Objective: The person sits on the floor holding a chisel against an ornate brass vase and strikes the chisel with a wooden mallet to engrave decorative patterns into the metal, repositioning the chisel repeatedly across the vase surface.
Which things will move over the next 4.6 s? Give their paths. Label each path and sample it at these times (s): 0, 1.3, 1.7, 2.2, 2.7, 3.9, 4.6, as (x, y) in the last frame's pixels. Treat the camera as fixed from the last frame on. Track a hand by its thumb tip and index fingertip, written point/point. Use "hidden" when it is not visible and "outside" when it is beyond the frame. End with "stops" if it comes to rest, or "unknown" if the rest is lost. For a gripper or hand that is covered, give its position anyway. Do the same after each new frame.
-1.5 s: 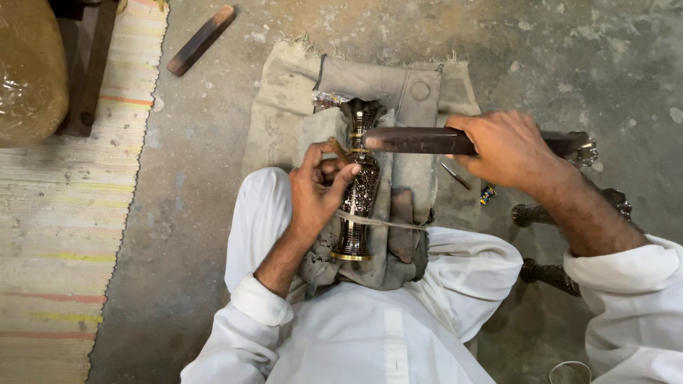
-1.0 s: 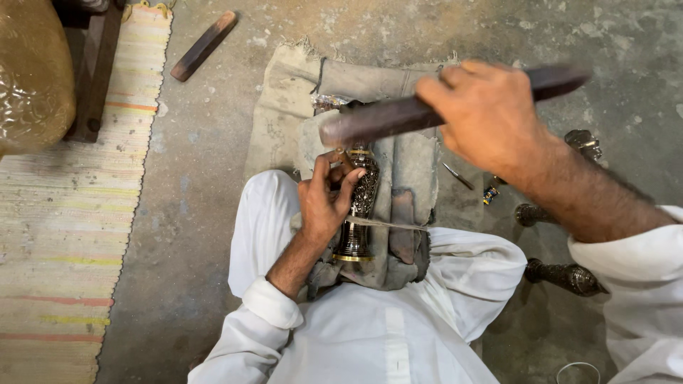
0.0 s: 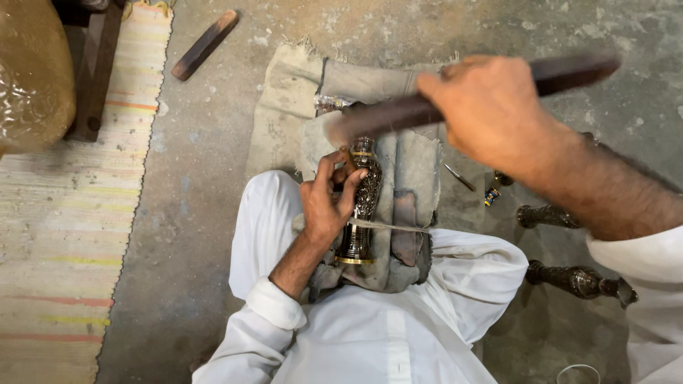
long dark wooden mallet stick: (475, 98) (440, 83) (468, 115) (453, 86) (470, 80) (486, 93) (437, 217)
small orange-brown chisel: (348, 161) (351, 164) (340, 160) (343, 165) (343, 166) (336, 170) (413, 247)
left hand: (361, 171)/(343, 151) (365, 172)/(346, 156) (351, 167)/(336, 154) (358, 167)/(336, 168) (356, 167)/(340, 161) (350, 168)/(333, 161) (394, 266)/(405, 240)
right hand: (449, 107)/(433, 86) (450, 107)/(444, 80) (465, 130)/(448, 100) (425, 103)/(416, 88) (417, 100)/(410, 84) (444, 110)/(428, 97) (415, 228)/(421, 221)

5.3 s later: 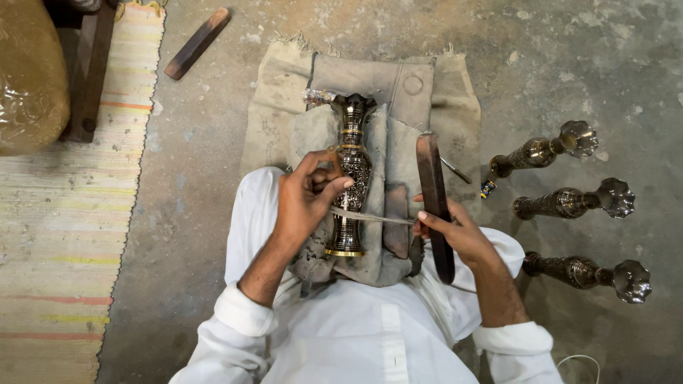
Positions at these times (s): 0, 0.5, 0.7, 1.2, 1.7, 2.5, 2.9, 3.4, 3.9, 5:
long dark wooden mallet stick: (435, 208) (447, 155) (463, 135) (454, 111) (476, 118) (452, 105) (467, 122) (459, 112) (477, 90) (467, 126)
small orange-brown chisel: (335, 166) (347, 168) (347, 166) (351, 162) (356, 162) (359, 157) (359, 157) (363, 156) (365, 157) (368, 158)
left hand: (349, 181)/(338, 158) (356, 174)/(342, 153) (359, 172)/(344, 159) (360, 172)/(346, 152) (364, 175)/(351, 152) (364, 171)/(352, 146) (364, 170)/(354, 144) (366, 171)/(357, 145) (367, 171)/(359, 145) (370, 173)/(364, 146)
right hand: (421, 216)/(416, 203) (437, 160)/(444, 145) (442, 133)/(435, 117) (459, 126)/(451, 104) (468, 128)/(453, 107) (455, 125)/(458, 104) (457, 129)/(454, 108) (456, 128)/(465, 111) (457, 130)/(464, 113) (469, 146)/(470, 128)

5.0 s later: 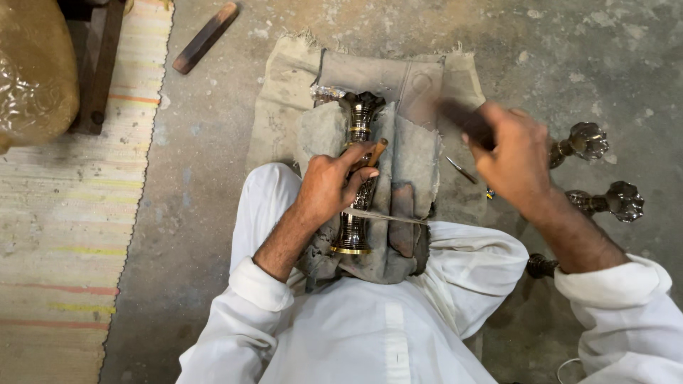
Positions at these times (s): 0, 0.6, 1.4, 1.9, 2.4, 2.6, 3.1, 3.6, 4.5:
long dark wooden mallet stick: (475, 126) (487, 144) (454, 213) (469, 142) (477, 149) (477, 152) (481, 138) (482, 154) (480, 138)
right hand: (476, 146)/(478, 128) (476, 150)/(473, 130) (436, 227)/(436, 211) (469, 160)/(466, 127) (470, 156)/(477, 140) (471, 158)/(476, 142) (472, 154)/(485, 143) (475, 170)/(482, 151) (468, 143)/(468, 124)

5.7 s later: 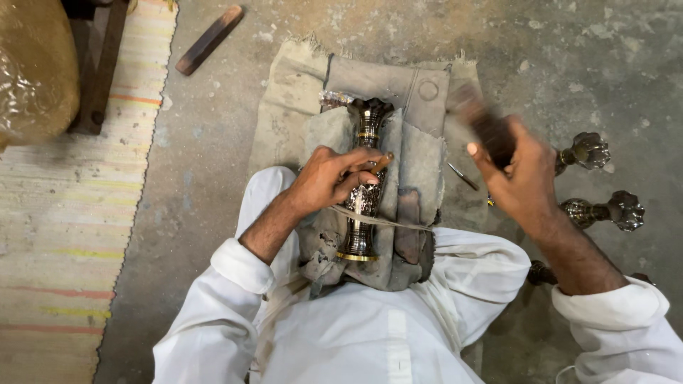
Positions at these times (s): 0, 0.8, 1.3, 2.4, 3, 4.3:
long dark wooden mallet stick: (494, 139) (502, 166) (447, 238) (473, 171) (474, 171) (488, 179)
small orange-brown chisel: (379, 165) (374, 163) (394, 243) (393, 156) (395, 156) (400, 159)
left hand: (372, 179)/(380, 154) (367, 172)/(379, 149) (391, 250)/(396, 230) (387, 174)/(390, 150) (389, 172)/(392, 149) (393, 176)/(398, 151)
right hand: (476, 152)/(492, 138) (489, 172)/(490, 152) (429, 229)/(433, 227) (468, 179)/(480, 163) (472, 180)/(480, 162) (476, 188)/(486, 172)

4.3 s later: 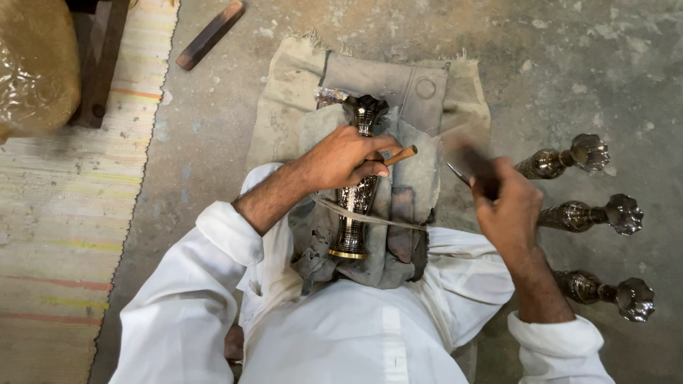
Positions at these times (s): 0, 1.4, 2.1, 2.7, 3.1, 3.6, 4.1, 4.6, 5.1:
long dark wooden mallet stick: (486, 179) (500, 166) (483, 178) (510, 178) (473, 185) (482, 132) (490, 137) stops
small orange-brown chisel: (397, 158) (395, 156) (395, 160) (394, 163) (387, 149) (377, 145) stops
left hand: (389, 175)/(395, 149) (388, 171)/(392, 147) (387, 175)/(399, 152) (384, 178)/(400, 153) (379, 169)/(382, 144) (378, 162)/(374, 134) stops
right hand: (473, 188)/(484, 173) (475, 180)/(486, 162) (475, 183)/(487, 168) (483, 181)/(497, 168) (453, 200)/(468, 188) (469, 151)/(479, 128) (479, 144)/(478, 123) (478, 142)/(491, 127) (484, 147)/(490, 129)

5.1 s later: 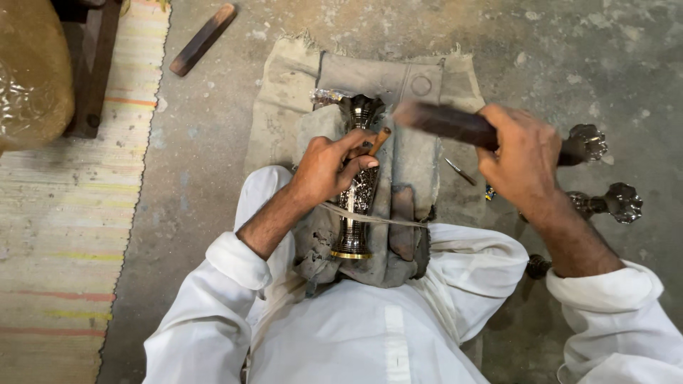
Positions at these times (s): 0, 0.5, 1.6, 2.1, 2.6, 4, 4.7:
long dark wooden mallet stick: (486, 132) (490, 150) (480, 157) (479, 140) (454, 216) (460, 191) (465, 109)
small orange-brown chisel: (378, 144) (375, 145) (355, 133) (374, 145) (400, 242) (360, 153) (364, 149)
left hand: (375, 162)/(375, 134) (374, 163)/(374, 133) (361, 149)/(357, 122) (374, 162)/(374, 133) (399, 257)/(398, 238) (366, 167)/(355, 141) (370, 163)/(356, 141)
right hand: (482, 141)/(488, 123) (480, 159)/(479, 139) (469, 175)/(478, 154) (469, 145)/(475, 124) (432, 209)/(438, 214) (438, 196)/(439, 190) (455, 120)/(451, 102)

